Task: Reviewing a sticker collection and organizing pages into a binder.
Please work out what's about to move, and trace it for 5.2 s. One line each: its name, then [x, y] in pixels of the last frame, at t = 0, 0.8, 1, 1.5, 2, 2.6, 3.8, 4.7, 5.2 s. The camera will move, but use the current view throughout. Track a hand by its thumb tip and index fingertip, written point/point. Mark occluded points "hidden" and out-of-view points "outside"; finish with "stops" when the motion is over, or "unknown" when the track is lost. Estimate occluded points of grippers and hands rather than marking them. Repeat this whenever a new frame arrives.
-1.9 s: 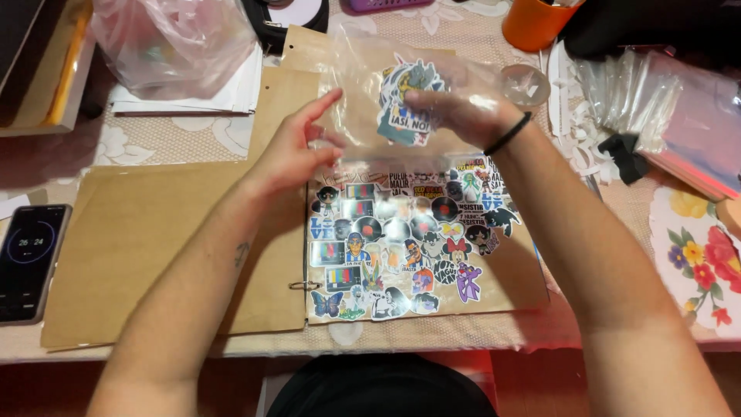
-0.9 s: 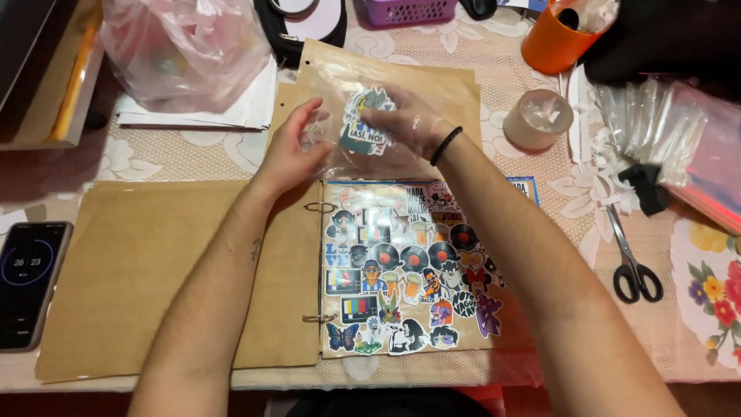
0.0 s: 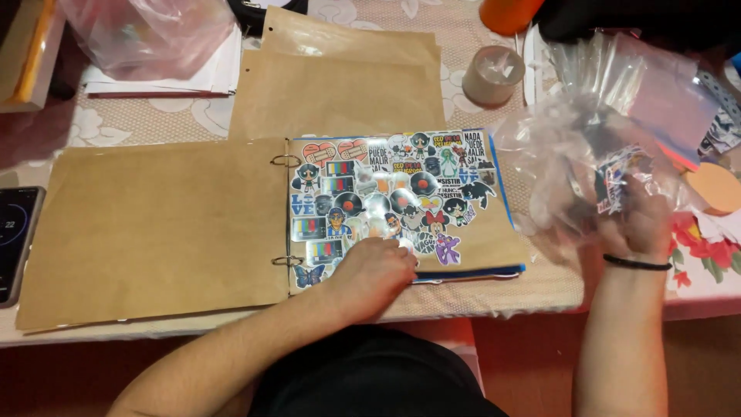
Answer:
clear plastic bag of stickers: [602, 180] [562, 187] [559, 186] [587, 196] stops
brown binder page with stickers on one side: [399, 208] [166, 231] [160, 231] [154, 226] stops
glossy brown hole-punched sheets: [342, 87] [342, 87] [342, 87] [342, 87] [341, 80] [342, 75] [367, 20] [439, 110] [449, 113]
left hand: [407, 285]/[404, 270] [134, 309]/[146, 324] [131, 308]/[153, 326] [237, 115]/[215, 111] [253, 105]/[240, 92] [256, 90]/[243, 81] [235, 41]/[198, 2] [340, 97]/[302, 53] [332, 99]/[312, 68]
right hand: [626, 166]/[623, 153] [568, 156]/[571, 136] [572, 182]/[592, 139] [637, 181]/[627, 179] [444, 177]/[443, 143] [404, 85]/[432, 74] [497, 33]/[507, 27] [530, 160]/[543, 161] [528, 169]/[542, 152]

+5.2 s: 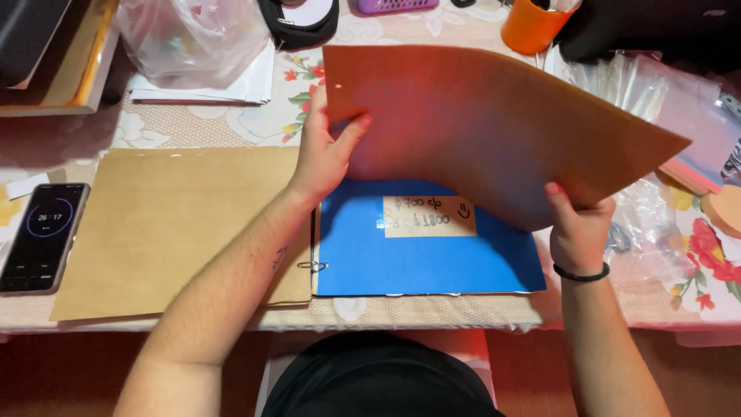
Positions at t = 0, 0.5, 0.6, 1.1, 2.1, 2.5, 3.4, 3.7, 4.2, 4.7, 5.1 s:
glossy brown hole-punched sheets: [475, 130] [486, 120] [485, 132] [429, 206] stops
metal binder ring: [313, 265] [313, 265] [313, 265] [313, 265] [322, 262] [325, 252] [313, 255] [308, 257] [298, 256] [303, 253] [304, 250]
left hand: [366, 114]/[349, 85] [361, 127]/[366, 115] [352, 140]/[359, 122] [340, 215]/[349, 209] [320, 262]/[317, 264] [314, 261]/[314, 264] [290, 301]/[292, 289] [293, 309]/[295, 294] [280, 276]/[283, 268] [294, 261]/[293, 255] [295, 270]/[294, 263]
right hand: [552, 187]/[566, 171] [552, 178]/[556, 170] [561, 180]/[567, 169] [482, 217]/[529, 173] [350, 269]/[340, 253] [324, 281]/[323, 250] [301, 261]/[299, 262] [312, 260]/[309, 250] [305, 251]/[309, 260] [313, 250]/[323, 255] [308, 254]/[320, 261]

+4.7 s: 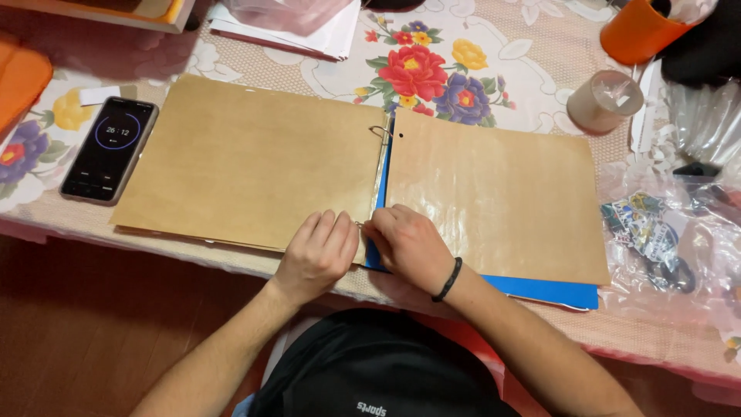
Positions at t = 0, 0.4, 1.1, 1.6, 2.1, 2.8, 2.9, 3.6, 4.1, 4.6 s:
metal binder ring: [361, 224] [363, 221] [366, 217] [366, 212] [367, 212] [370, 212] [368, 214] [376, 224] [377, 220] [377, 216]
left hand: [353, 230]/[352, 223] [354, 239]/[352, 232] [334, 250]/[318, 258] [339, 241]/[335, 232] [365, 234]/[355, 208] [360, 244]/[349, 213] [352, 253]/[348, 227] [376, 223]/[374, 225] [378, 220]/[384, 223] [373, 215]/[378, 217]
right hand: [370, 224]/[379, 231] [367, 226]/[376, 236] [374, 225]/[377, 224] [374, 212]/[375, 213] [370, 212]/[374, 218] [382, 224]/[384, 215] [383, 222]/[385, 219] [384, 231]/[384, 226] [383, 224]/[382, 227] [396, 231]/[394, 221]

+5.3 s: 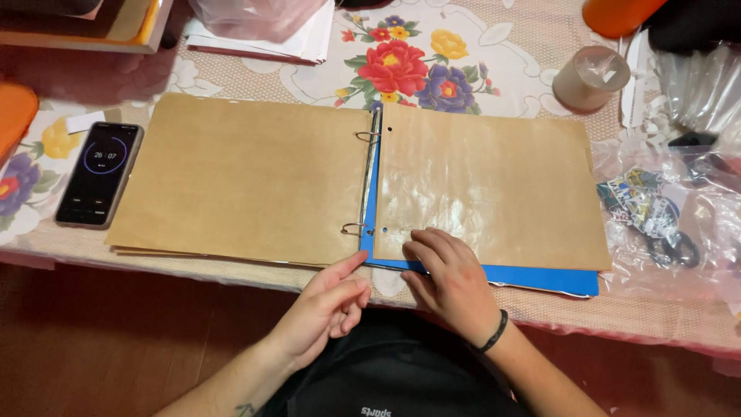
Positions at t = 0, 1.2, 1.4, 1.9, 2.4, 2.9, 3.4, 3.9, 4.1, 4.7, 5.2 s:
left hand: [368, 279]/[368, 250] [351, 232]/[356, 221] [360, 236]/[369, 216] [368, 225]/[372, 208] [359, 224]/[364, 222] [360, 226]/[363, 224] [358, 223]/[362, 223] [356, 229]/[363, 228] [358, 229]/[363, 230] [357, 229]/[353, 234] [361, 224]/[362, 226]
right hand: [402, 273]/[408, 250] [387, 255]/[377, 242] [387, 260]/[378, 245] [400, 248]/[388, 231] [384, 260]/[371, 244] [377, 259]/[368, 245] [368, 260]/[371, 243] [371, 231]/[371, 231] stops

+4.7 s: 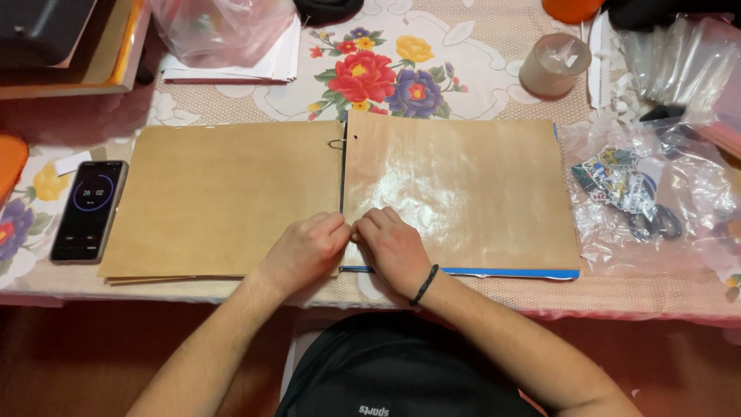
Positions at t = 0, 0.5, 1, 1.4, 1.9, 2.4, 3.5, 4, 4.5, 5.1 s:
left hand: [340, 234]/[337, 240] [341, 229]/[343, 231] [345, 235]/[337, 243] [342, 233]/[349, 228] [334, 279]/[331, 229] [344, 239]/[345, 235] [343, 138]/[342, 134] [340, 138]/[341, 137] [341, 139]/[341, 126] [368, 156]/[348, 150]
right hand: [354, 232]/[359, 233] [349, 235]/[355, 237] [351, 236]/[358, 239] [352, 235]/[357, 235] [341, 236]/[340, 233] [352, 273]/[355, 225] [367, 139]/[363, 130] [351, 138]/[357, 140] [398, 130]/[396, 111] [403, 151]/[412, 122]

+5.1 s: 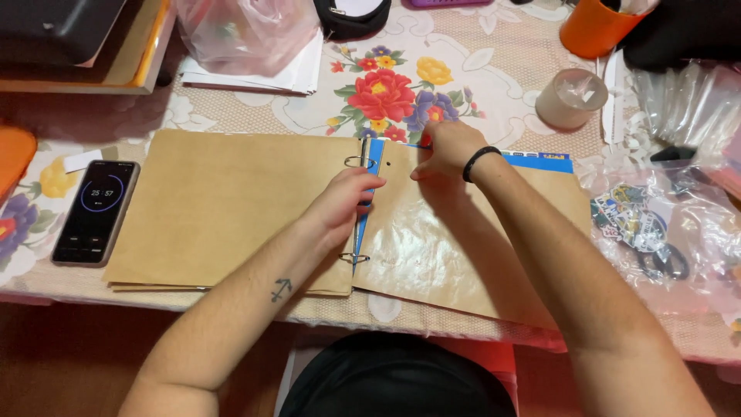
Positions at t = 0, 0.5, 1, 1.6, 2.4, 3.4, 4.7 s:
glossy brown hole-punched sheets: [475, 234] [479, 235] [476, 232] [462, 217] [472, 224] stops
left hand: [386, 181]/[364, 171] [390, 181]/[391, 175] [347, 155]/[351, 137] [353, 161]/[358, 157] [355, 158]/[358, 157] [358, 157]/[367, 147] [170, 243]/[119, 231]
right hand: [418, 175]/[428, 146] [412, 166]/[424, 139] [396, 151]/[413, 149] [367, 151]/[383, 145] [373, 167]/[372, 163] [382, 155]/[382, 148] [458, 303]/[459, 289]

